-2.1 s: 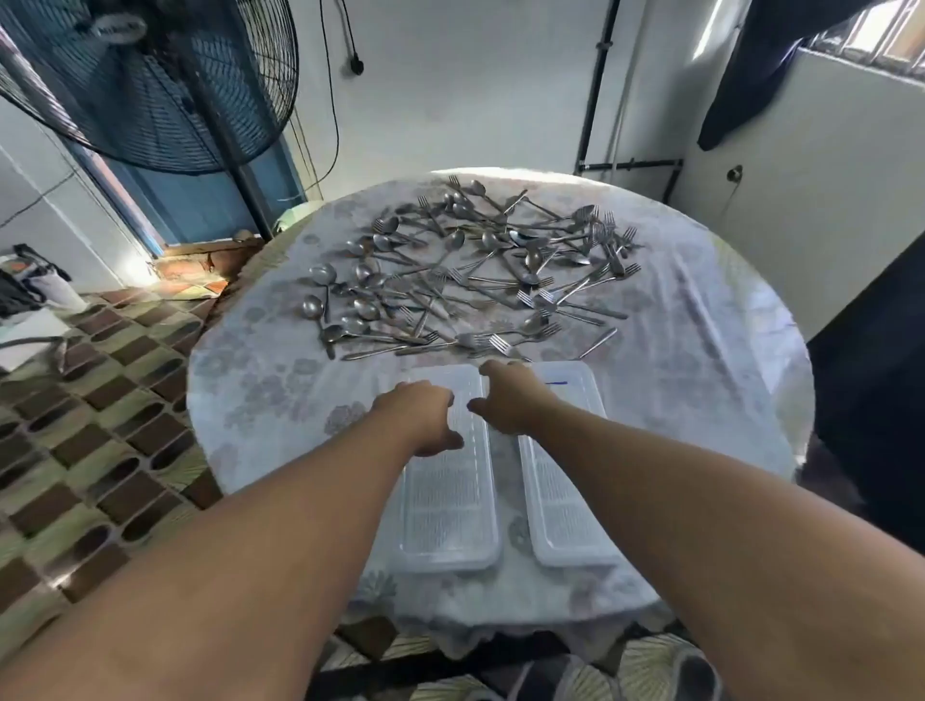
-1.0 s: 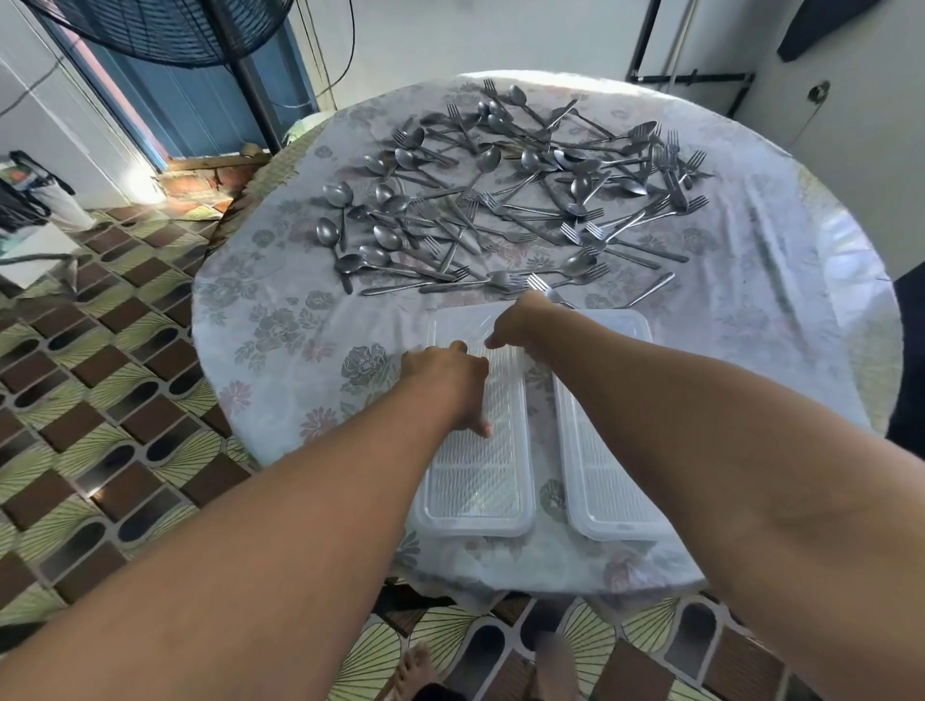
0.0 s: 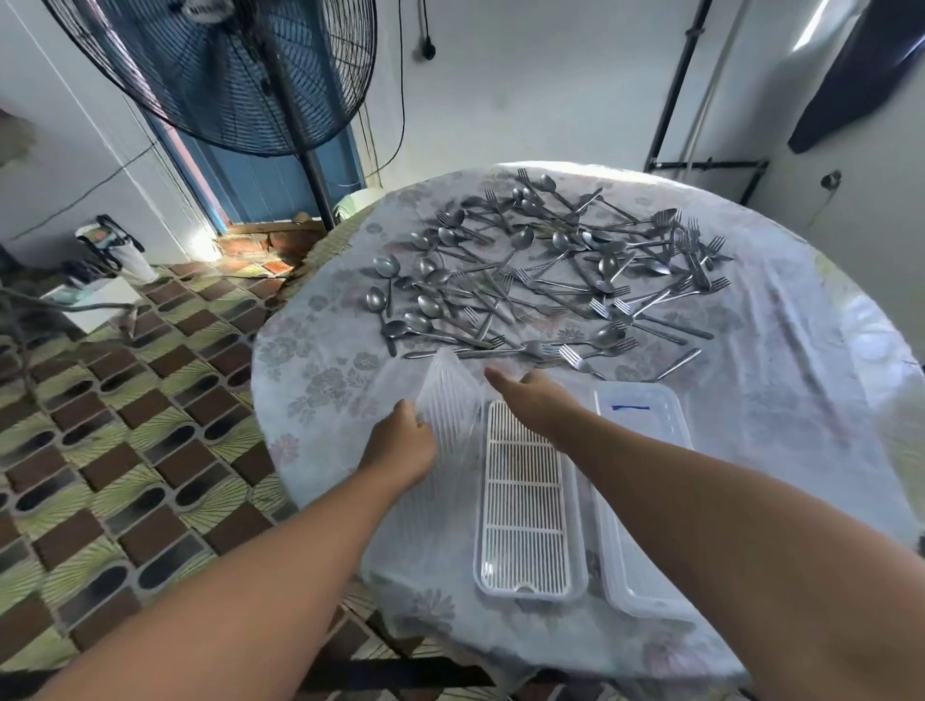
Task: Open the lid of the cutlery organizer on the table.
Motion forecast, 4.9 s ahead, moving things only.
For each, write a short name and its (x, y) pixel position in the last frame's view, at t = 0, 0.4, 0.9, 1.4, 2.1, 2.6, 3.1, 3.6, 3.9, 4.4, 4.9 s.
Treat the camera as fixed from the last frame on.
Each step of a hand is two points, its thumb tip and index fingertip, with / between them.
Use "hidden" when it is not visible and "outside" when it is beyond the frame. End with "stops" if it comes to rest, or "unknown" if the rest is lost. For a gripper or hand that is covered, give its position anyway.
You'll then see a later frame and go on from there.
clear ribbed plastic lid: (438, 455) (406, 491) (425, 469) (425, 469) (425, 469) (425, 469) (425, 469) (425, 469) (425, 469) hidden hidden
clear ribbed plastic lid: (650, 494) (650, 494) (650, 494) (648, 500) (636, 500) (629, 496) (633, 492) (519, 402) (399, 424) (418, 488) (443, 487)
left hand: (421, 427)/(417, 433) (426, 410)/(405, 386) (618, 429)/(605, 412) (672, 512)/(636, 459) (668, 517)/(633, 459) (664, 515)/(628, 461) (727, 483)/(640, 428) (518, 358)/(504, 354) (373, 377)/(368, 382) (372, 457)/(368, 450) (389, 369)/(377, 368)
right hand: (483, 362)/(515, 383) (508, 375)/(527, 396) (619, 369)/(626, 374) (655, 413)/(680, 401) (629, 402)/(684, 410) (625, 401)/(676, 408) (639, 381)/(669, 391) (616, 317)/(606, 351) (486, 321)/(494, 357) (428, 369)/(438, 386) (419, 339)/(431, 347)

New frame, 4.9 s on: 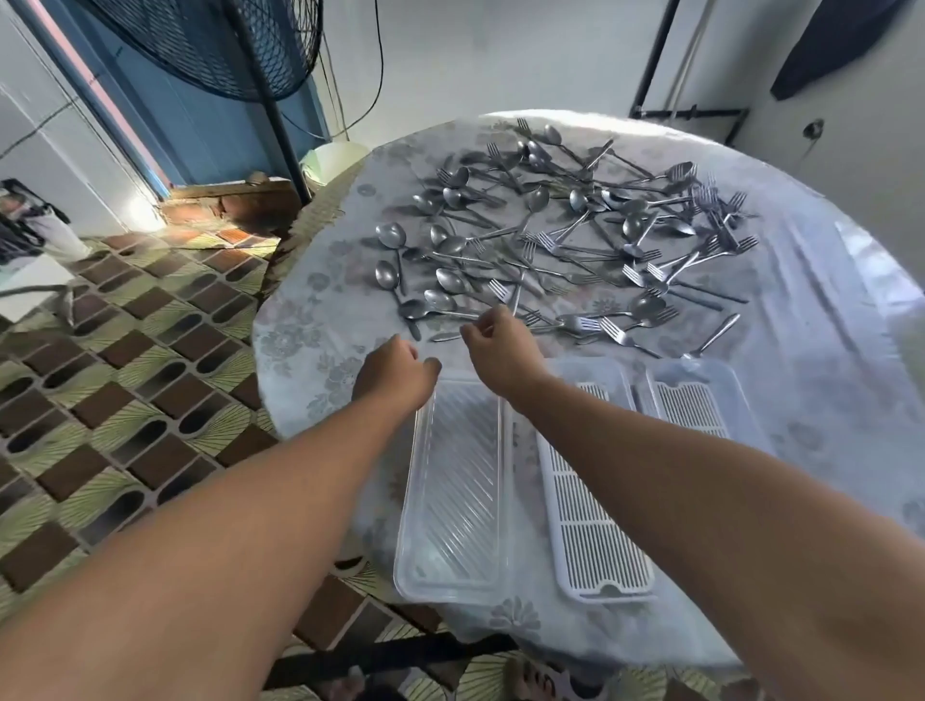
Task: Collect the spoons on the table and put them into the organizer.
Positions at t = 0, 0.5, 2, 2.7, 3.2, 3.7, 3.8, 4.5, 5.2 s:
bunch of metal spoons: hidden (362, 270) (384, 286) (390, 243) (389, 247) (382, 233) (385, 238) (398, 213) (399, 221)
bunch of metal spoons: hidden (416, 301) (455, 294) (461, 282) (439, 262) (451, 241) (447, 241) (458, 221) (466, 248)
left hand: (433, 360)/(416, 358) (365, 310)/(354, 318) (377, 295)/(380, 293) (396, 258)/(377, 229) (389, 267)/(386, 269) (390, 255)/(391, 265) (394, 255)/(399, 267) (401, 225)/(400, 229) (408, 228)/(400, 244)
right hand: (465, 324)/(476, 331) (425, 306)/(436, 313) (456, 309)/(466, 312) (461, 292)/(476, 296) (445, 273)/(447, 277) (456, 259)/(461, 253) (458, 260)/(457, 250) (464, 241)/(464, 245) (457, 255)/(462, 268)

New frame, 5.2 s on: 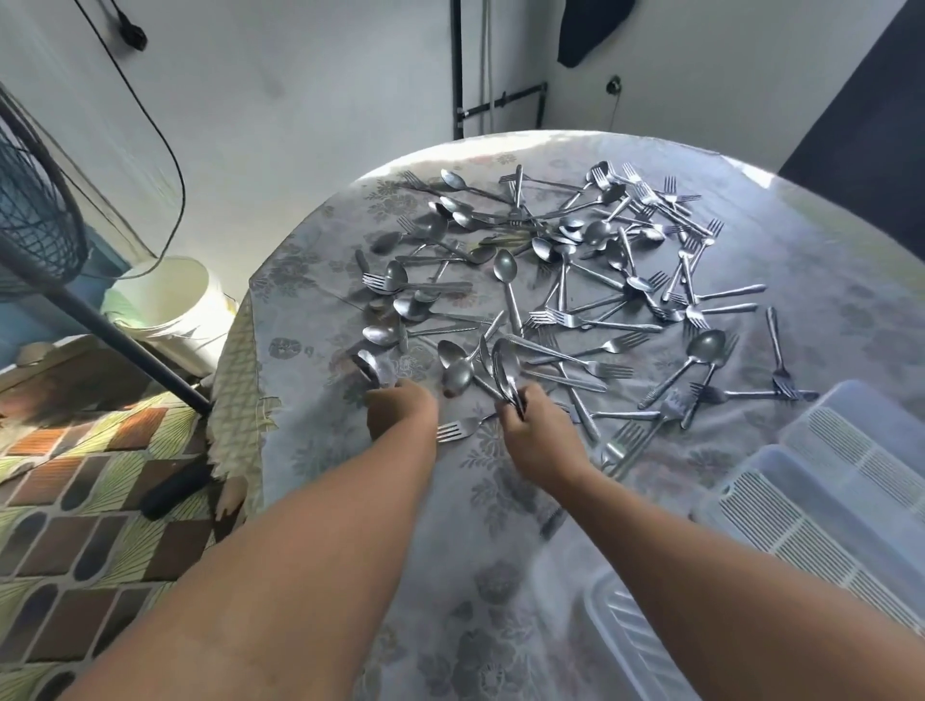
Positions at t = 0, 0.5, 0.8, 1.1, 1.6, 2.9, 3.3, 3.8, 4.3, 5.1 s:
bunch of metal spoons: (379, 382) (467, 393) (635, 468) (763, 496) hidden hidden hidden hidden hidden hidden
bunch of metal spoons: (512, 387) (547, 376) (693, 426) (800, 478) (830, 566) (836, 591) (814, 584) (824, 584) (815, 598) (793, 585)
left hand: (393, 383)/(384, 403) (479, 415)/(464, 405) (650, 483)/(666, 480) (779, 521)/(801, 524) (840, 562)/(794, 562) (827, 575)/(771, 545) (772, 547)/(738, 543) (782, 562)/(746, 559) (805, 589)/(768, 573) (793, 594)/(744, 527)
right hand: (501, 399)/(513, 411) (563, 397)/(555, 417) (691, 444)/(690, 462) (802, 498)/(796, 503) (841, 584)/(846, 592) (821, 527)/(804, 509) (813, 545)/(800, 536) (800, 543)/(807, 562) (799, 563)/(785, 539) (779, 534)/(752, 498)

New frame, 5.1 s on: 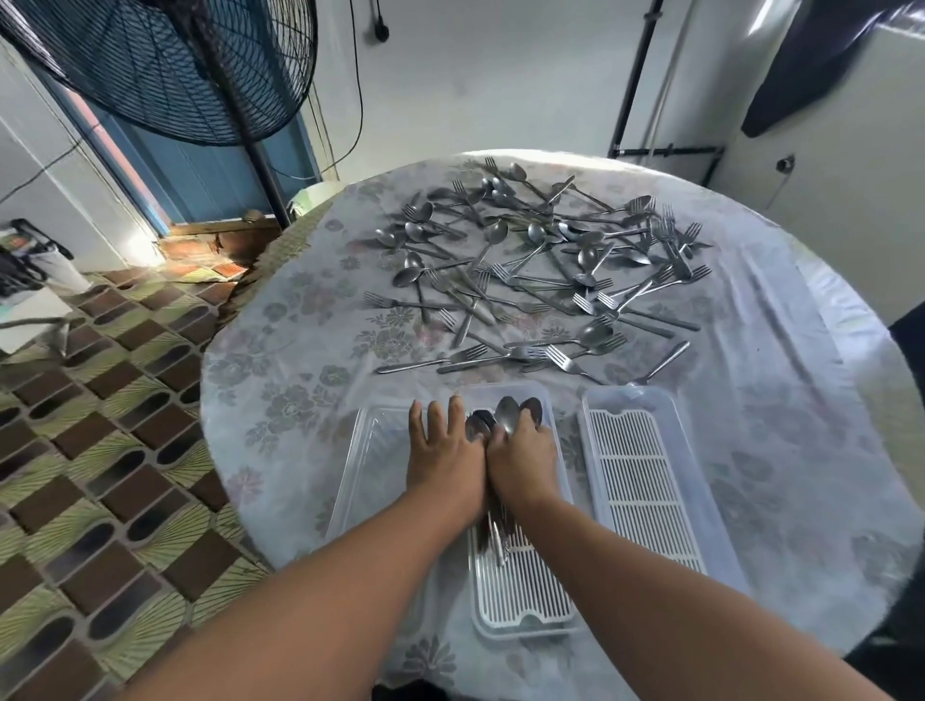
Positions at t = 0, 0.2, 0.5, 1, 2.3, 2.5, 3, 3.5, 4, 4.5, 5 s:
left hand: (481, 468)/(485, 418) (483, 474)/(482, 412) (484, 468)/(479, 413) (474, 442)/(483, 415) (507, 468)/(483, 431) (479, 462)/(468, 437) (490, 469)/(474, 422) (536, 509)/(514, 500) (513, 490)/(494, 493) (483, 478)/(480, 442) (504, 459)/(480, 414)
right hand: (502, 431)/(520, 421) (496, 437)/(501, 438) (488, 432)/(500, 432) (516, 444)/(508, 414) (509, 447)/(506, 411) (516, 450)/(510, 438) (522, 436)/(507, 417) (518, 412)/(509, 402) (524, 417)/(509, 407) (500, 442)/(496, 414) (511, 449)/(512, 415)

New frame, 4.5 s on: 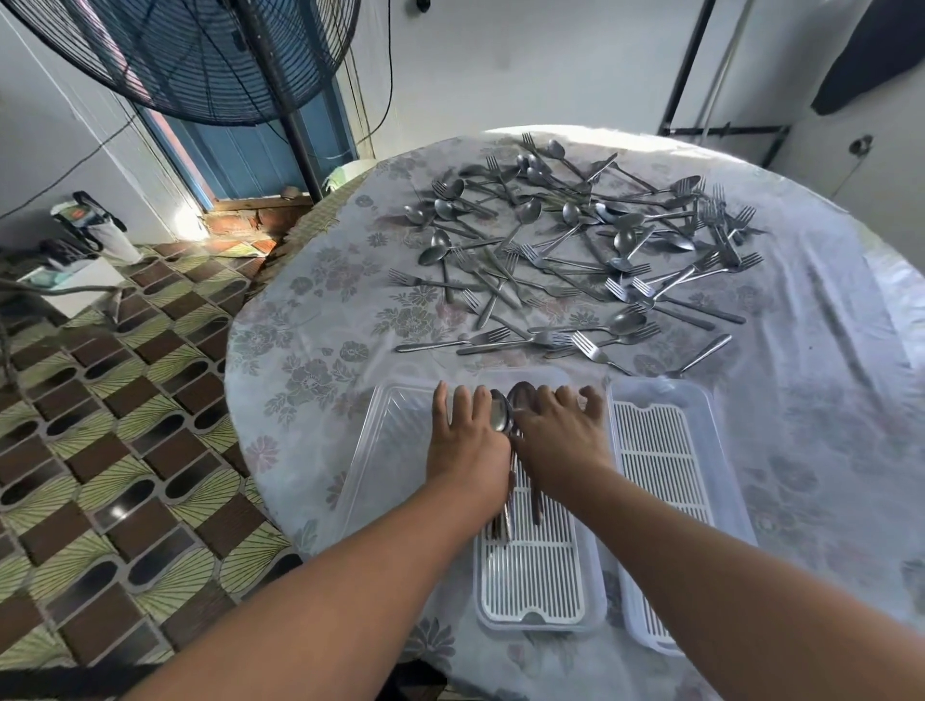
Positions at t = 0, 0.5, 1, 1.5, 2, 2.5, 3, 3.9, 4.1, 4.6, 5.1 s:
left hand: (496, 464)/(495, 427) (518, 446)/(497, 398) (505, 459)/(517, 426) (491, 435)/(483, 414) (480, 439)/(478, 426) (503, 440)/(502, 405) (511, 446)/(504, 406) (451, 308)/(454, 318) (440, 298)/(439, 308) (449, 316)/(448, 319) (450, 283)/(440, 293)
right hand: (516, 428)/(514, 400) (527, 436)/(531, 402) (534, 435)/(522, 401) (508, 426)/(508, 385) (511, 429)/(519, 398) (517, 425)/(523, 395) (506, 428)/(510, 382) (466, 332)/(468, 317) (450, 307)/(456, 303) (504, 315)/(510, 310) (495, 292)/(500, 289)

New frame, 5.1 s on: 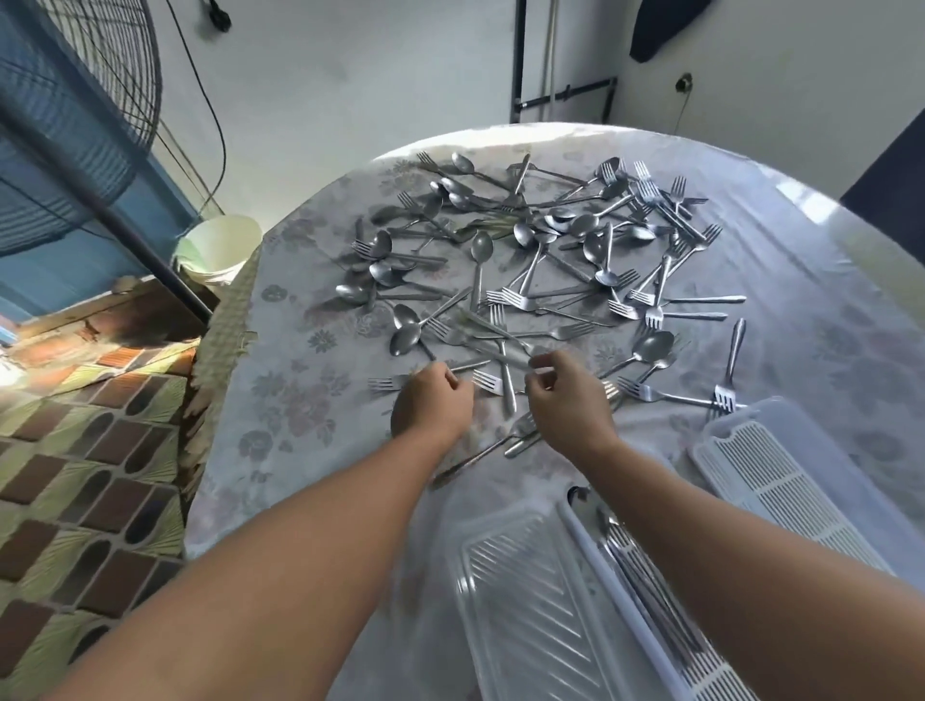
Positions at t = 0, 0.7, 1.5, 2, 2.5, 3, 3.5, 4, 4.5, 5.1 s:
bunch of metal spoons: (369, 295) (349, 289) (302, 264) (364, 269) (346, 282) (328, 281) (323, 261) (297, 242) (246, 227) (369, 316)
bunch of metal spoons: (418, 331) (413, 329) (404, 318) (412, 306) (412, 262) (387, 269) (392, 265) (379, 245) (404, 227) (558, 268)
left hand: (460, 377)/(454, 393) (357, 301)/(340, 310) (293, 248)/(289, 249) (383, 288)/(366, 275) (367, 291)/(367, 297) (338, 275)/(350, 286) (350, 265)/(339, 276) (311, 246)/(310, 252) (252, 227)/(263, 239) (393, 319)/(401, 319)
right hand: (531, 374)/(529, 366) (424, 315)/(421, 299) (408, 330)/(420, 329) (420, 312)/(422, 317) (418, 279)/(422, 282) (398, 280)/(405, 278) (401, 276)/(408, 275) (389, 254)/(396, 262) (402, 241)/(404, 260) (543, 301)/(538, 310)

